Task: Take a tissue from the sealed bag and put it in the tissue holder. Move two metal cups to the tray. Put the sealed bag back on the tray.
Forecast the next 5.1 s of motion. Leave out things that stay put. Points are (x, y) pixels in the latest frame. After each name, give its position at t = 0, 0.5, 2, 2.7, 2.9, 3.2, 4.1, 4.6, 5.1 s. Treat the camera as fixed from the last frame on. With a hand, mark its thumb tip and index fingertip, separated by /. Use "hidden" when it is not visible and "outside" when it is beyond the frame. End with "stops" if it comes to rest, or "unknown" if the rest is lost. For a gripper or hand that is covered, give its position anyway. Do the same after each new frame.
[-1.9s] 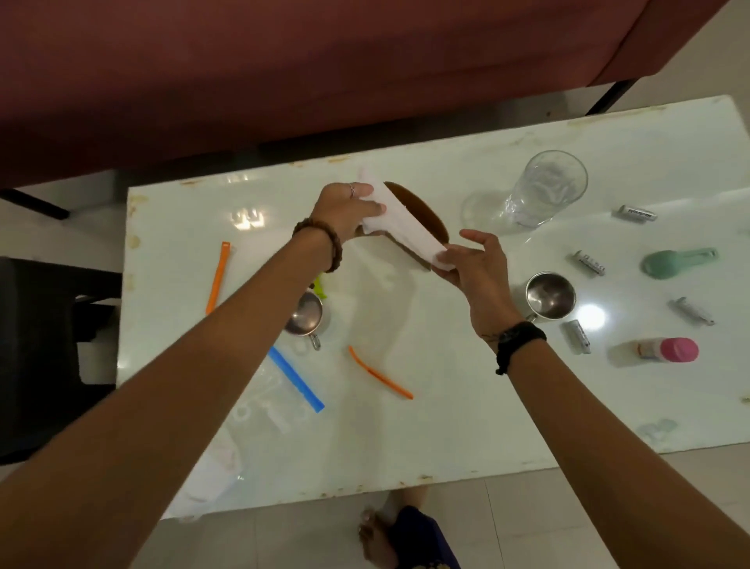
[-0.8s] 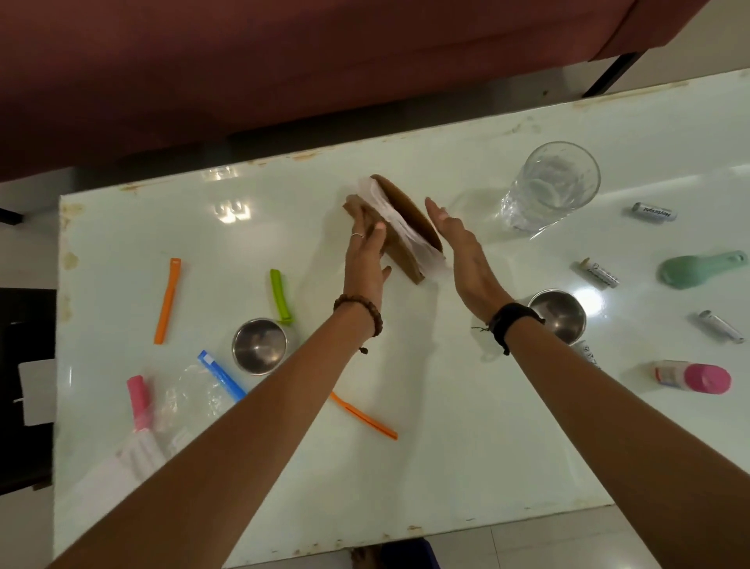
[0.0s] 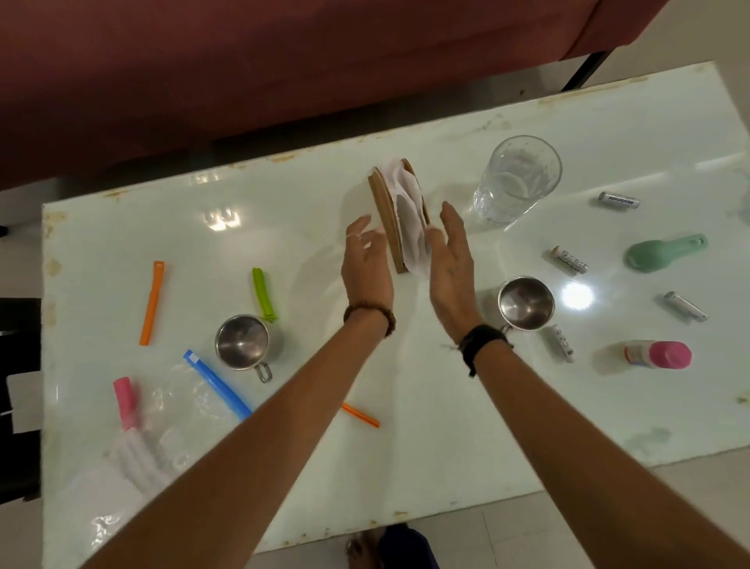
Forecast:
small steel cup: (243, 341) (243, 341) outside outside outside outside outside stops
small steel cup: (526, 303) (526, 303) outside outside outside outside stops
clear zip bag with blue seal and tissues: (146, 458) (146, 458) (146, 458) (146, 458) (146, 458) (146, 458) (146, 458) outside outside
left hand: (379, 232)/(371, 215) (329, 389)/(283, 379) outside outside outside outside (66, 468)/(60, 416) (148, 433)/(152, 393) (96, 401)/(82, 410)
right hand: (433, 227)/(444, 204) (454, 363)/(492, 347) outside outside outside outside (113, 426)/(100, 416) (208, 435)/(199, 416) (58, 451)/(95, 427)

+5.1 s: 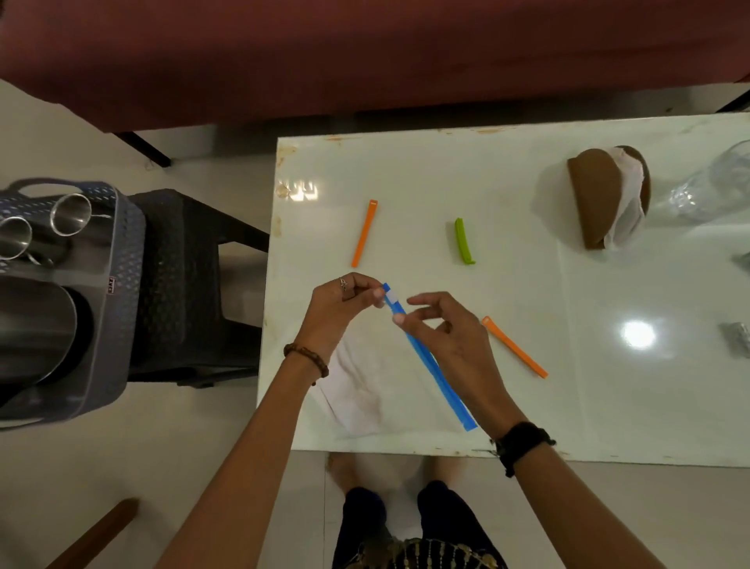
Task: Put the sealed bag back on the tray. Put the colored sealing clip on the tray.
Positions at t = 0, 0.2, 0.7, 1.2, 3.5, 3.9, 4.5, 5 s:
clear zip bag with blue seal and tissues: (387, 373) (370, 379) (333, 312) (260, 252) (46, 217) (44, 235) stops
pink sealing clip: (337, 309) (337, 309) (337, 309) (337, 309) (337, 309) (337, 309) (337, 309) (350, 299)
left hand: (378, 290)/(384, 292) (370, 296)/(376, 298) (291, 244)/(294, 247) (143, 188)/(171, 197) (9, 257)/(43, 268) unknown
right hand: (398, 311)/(407, 303) (374, 298)/(382, 319) (399, 383)/(402, 371) (319, 290)/(307, 294) (60, 239)/(54, 232) (65, 247)/(64, 226) (412, 287)/(403, 279) (458, 257)/(462, 257)

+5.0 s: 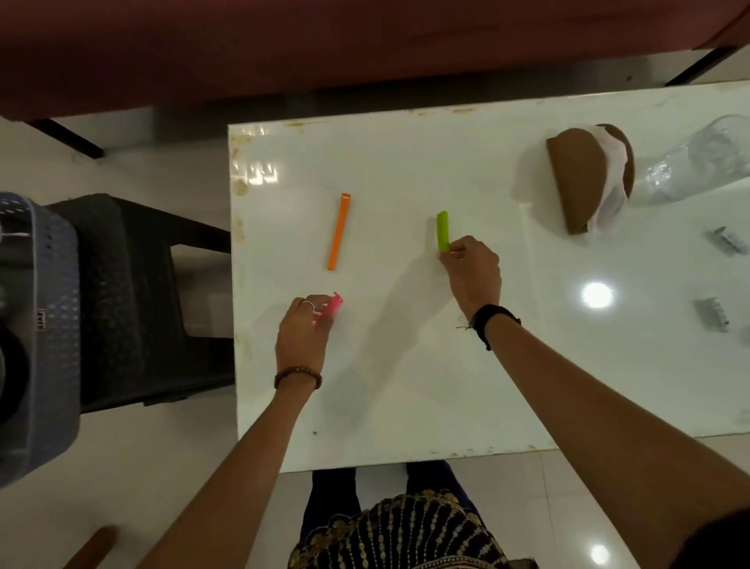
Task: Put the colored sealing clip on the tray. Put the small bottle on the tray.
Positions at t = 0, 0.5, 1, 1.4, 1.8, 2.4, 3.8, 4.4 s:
pink sealing clip: (330, 307) (108, 321) (12, 350) (32, 345) stops
green sealing clip: (443, 232) (141, 285) (25, 331) (30, 304) stops
orange sealing clip: (339, 232) (339, 232) (339, 232) (339, 232) (339, 232) (340, 241) (20, 364) (20, 364)
orange sealing clip: (506, 340) (506, 340) (506, 340) (506, 340) (506, 340) (469, 326) (28, 351) (28, 351)
left hand: (337, 302)/(334, 301) (96, 332)/(58, 307) outside (84, 312)/(82, 298) (354, 294)/(363, 267) (328, 268)/(336, 249) (26, 325)/(35, 321) (560, 320)/(557, 332)
right hand: (443, 253)/(447, 252) (118, 322)/(123, 318) outside/(6, 354) (75, 313)/(79, 307) (425, 317)/(418, 308) (483, 335)/(476, 328) (56, 309)/(57, 302) (579, 304)/(574, 301)

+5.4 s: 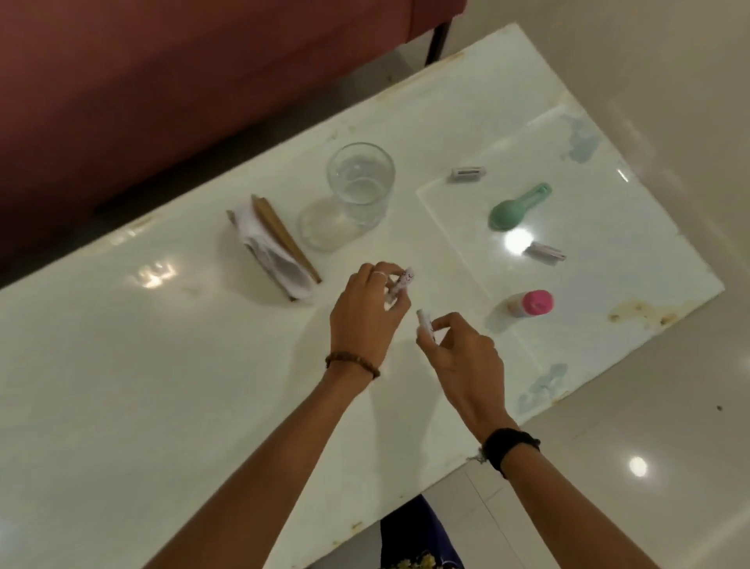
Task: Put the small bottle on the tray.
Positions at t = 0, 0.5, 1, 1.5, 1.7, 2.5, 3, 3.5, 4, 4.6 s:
small white labelled vial: (400, 285) outside outside outside hidden hidden hidden hidden hidden hidden
small white labelled vial: (425, 326) outside outside outside hidden hidden hidden hidden hidden hidden
small white labelled vial: (468, 174) (468, 174) (468, 174) (468, 174) (468, 174) (477, 172) (446, 233) (438, 272) (125, 411) outside
small white labelled vial: (546, 251) hidden hidden hidden hidden (550, 250) (547, 243) (545, 236) (175, 396) outside
left hand: (405, 284)/(406, 272) outside outside outside (6, 465)/(16, 472) (464, 189)/(479, 162) (450, 230)/(447, 232) (442, 270)/(439, 271) (118, 413)/(141, 391) outside
right hand: (421, 323)/(429, 332) outside outside outside (11, 458)/outside (553, 245)/(555, 236) (529, 252)/(554, 238) (537, 245)/(553, 242) (169, 389)/(157, 412) outside

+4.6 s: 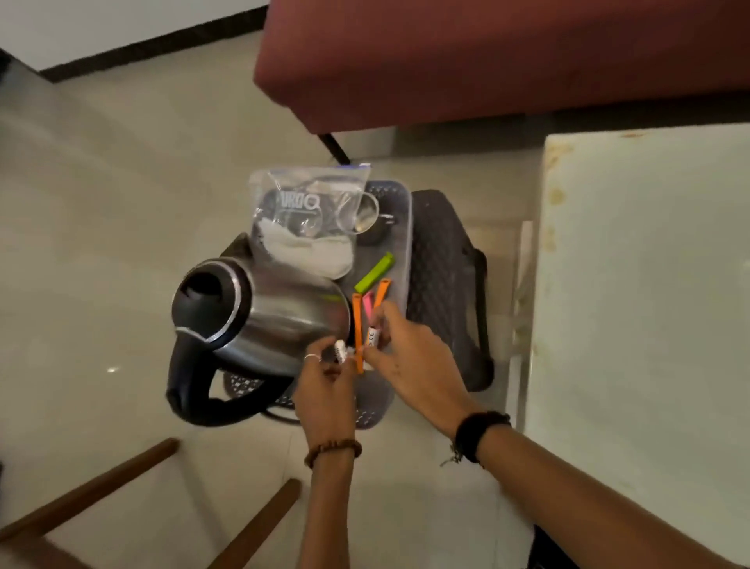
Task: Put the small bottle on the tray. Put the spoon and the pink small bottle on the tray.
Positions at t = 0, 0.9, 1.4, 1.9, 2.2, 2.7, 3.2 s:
mint green spoon: outside outside outside outside outside (413, 335) (352, 364)
small bottle with pink cap: outside outside outside outside outside (517, 313) (360, 372)
left hand: (351, 351)/(338, 336) outside outside outside outside (440, 356)/(424, 330) (351, 389)/(347, 368)
right hand: (357, 342)/(369, 320) outside outside outside outside (490, 344)/(497, 301) (357, 389)/(363, 358)

